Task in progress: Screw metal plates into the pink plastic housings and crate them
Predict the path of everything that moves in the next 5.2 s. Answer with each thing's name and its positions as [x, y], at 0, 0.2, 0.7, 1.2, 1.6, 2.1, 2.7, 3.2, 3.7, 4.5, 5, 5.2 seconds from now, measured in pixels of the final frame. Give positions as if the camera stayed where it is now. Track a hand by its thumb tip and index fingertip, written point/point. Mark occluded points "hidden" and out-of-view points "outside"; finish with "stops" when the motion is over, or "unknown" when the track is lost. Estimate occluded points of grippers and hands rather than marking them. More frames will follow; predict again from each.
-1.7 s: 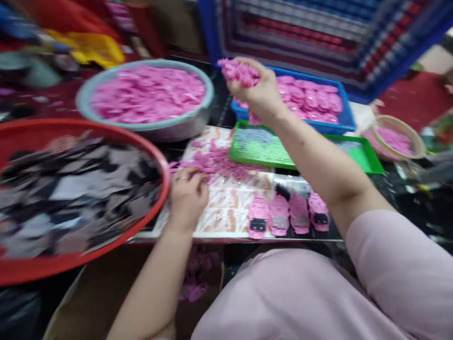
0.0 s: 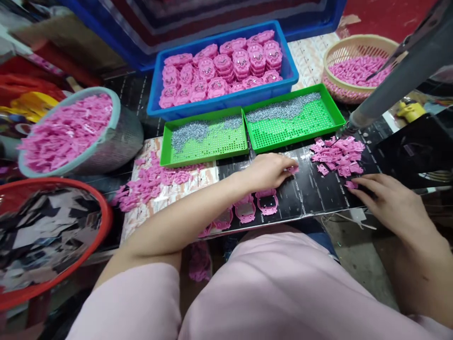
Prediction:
small pink plastic clip: [294, 170] [306, 167] [301, 168] [301, 168] [301, 168] [301, 168] hidden hidden [286, 170] [227, 198] hidden hidden
small pink plastic clip: [352, 185] [324, 191] [309, 187] [305, 191] [288, 187] [255, 183] [260, 184] [258, 187] [258, 187] hidden hidden hidden
left hand: [292, 170]/[297, 167] [302, 168]/[308, 164] [259, 203]/[261, 195] [273, 214]/[271, 196] [274, 214]/[272, 197] [275, 214]/[271, 195] [275, 214]/[271, 195] [274, 213]/[271, 196] [254, 208]/[258, 200] [225, 219]/[233, 206] [247, 223]/[251, 211] [247, 223]/[253, 213]
right hand: [350, 191]/[353, 182] [327, 193]/[327, 186] [314, 193]/[313, 182] [312, 192]/[305, 188] [302, 189]/[296, 185] [270, 187]/[265, 183] [269, 184]/[269, 182] [274, 178]/[272, 171] [289, 171]/[290, 168] [248, 198]/[235, 195] [250, 194]/[242, 188] [254, 194]/[245, 190]

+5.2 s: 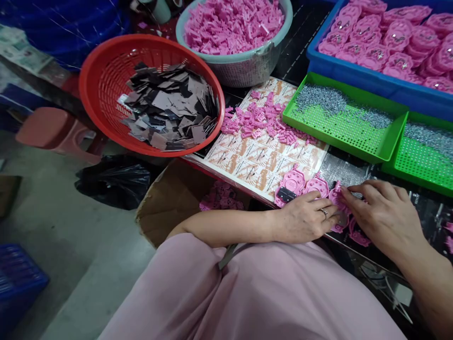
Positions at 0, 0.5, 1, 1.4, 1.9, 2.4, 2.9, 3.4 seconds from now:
small pink plastic clip: hidden hidden [303, 160] [316, 183] [323, 185] [318, 184] hidden hidden
left hand: [333, 225]/[339, 219] [269, 132]/[270, 133] [302, 153]/[304, 152] [325, 177]/[323, 178] [306, 197]/[320, 184] [306, 214]/[313, 204] [274, 152]/[278, 150] [298, 166]/[301, 148]
right hand: [351, 202]/[342, 192] [349, 197]/[349, 188] [328, 189]/[329, 177] [328, 199]/[319, 188] [331, 199]/[327, 189] [325, 188]/[322, 183] [319, 191]/[321, 183] [322, 190]/[317, 179]

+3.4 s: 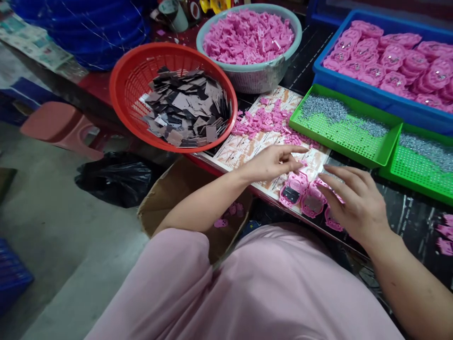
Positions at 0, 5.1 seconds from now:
pink housing with black plate: [293, 189] [305, 174]
left hand: [304, 166]/[306, 150] [307, 192]/[311, 164]

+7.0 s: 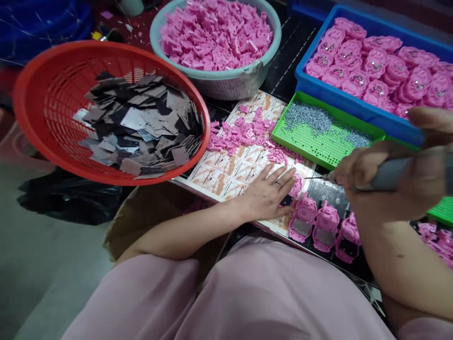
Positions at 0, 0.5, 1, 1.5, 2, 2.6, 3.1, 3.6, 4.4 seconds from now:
grey electric screwdriver: [402, 175] [388, 175] outside outside outside [438, 193] [437, 196] outside hidden
pink housing with grey plate: [303, 219] [303, 219] [305, 219] [309, 207] stops
left hand: [294, 208]/[294, 179] [295, 207]/[296, 180] [310, 242]/[310, 203] [312, 227]/[314, 195] [312, 226]/[312, 196] [312, 224]/[315, 196] [312, 224]/[313, 198] [312, 224]/[315, 194] [312, 222]/[313, 193]
right hand: [435, 146]/[430, 115] [342, 168]/[347, 151] outside [393, 110]/[393, 107] [384, 114]/[381, 113] outside [382, 195]/[383, 173] [410, 102]/[413, 88] unknown

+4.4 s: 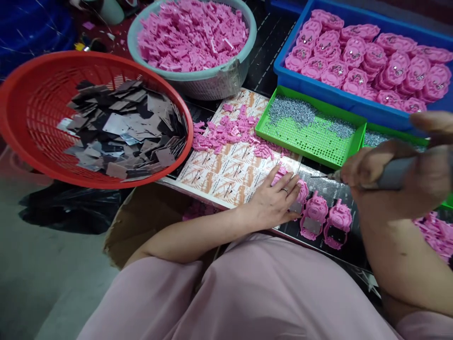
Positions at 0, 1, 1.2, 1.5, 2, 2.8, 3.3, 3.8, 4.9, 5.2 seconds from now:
grey electric screwdriver: hidden outside [451, 119] [434, 107] [449, 151] outside [428, 103] outside outside outside
pink housing with grey plate: [314, 217] [317, 217] [317, 214] [319, 203] [319, 201] [319, 203] [319, 203] [318, 203] [311, 198] [307, 186]
left hand: [301, 215]/[301, 186] [319, 237]/[320, 204] [322, 233]/[322, 199] [322, 220]/[322, 190] [322, 219]/[325, 192] [323, 219]/[324, 192] [324, 221]/[325, 191] [321, 218]/[324, 191] [317, 214]/[316, 186] [331, 226]/[334, 199]

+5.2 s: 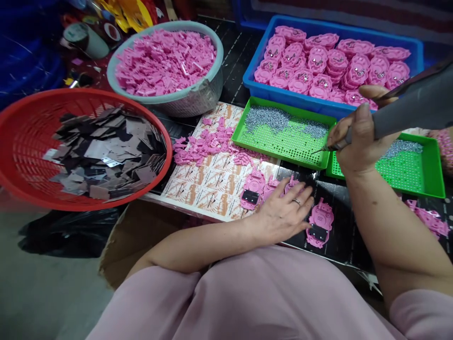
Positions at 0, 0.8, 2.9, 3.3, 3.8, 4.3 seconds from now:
grey electric screwdriver: [400, 113] [435, 206] [432, 167] [423, 193] [440, 211] outside
pink housing with grey plate: [271, 192] [271, 192] [271, 192] [271, 192] [271, 192] [273, 202]
pink housing with black plate: [320, 225] [322, 224] [314, 206] [316, 206] [317, 206] [316, 210]
left hand: [312, 226]/[313, 198] [322, 246]/[328, 213] [317, 223]/[318, 193] unknown
right hand: [362, 105]/[370, 97] outside outside/[452, 115] [399, 180]/[401, 166] unknown

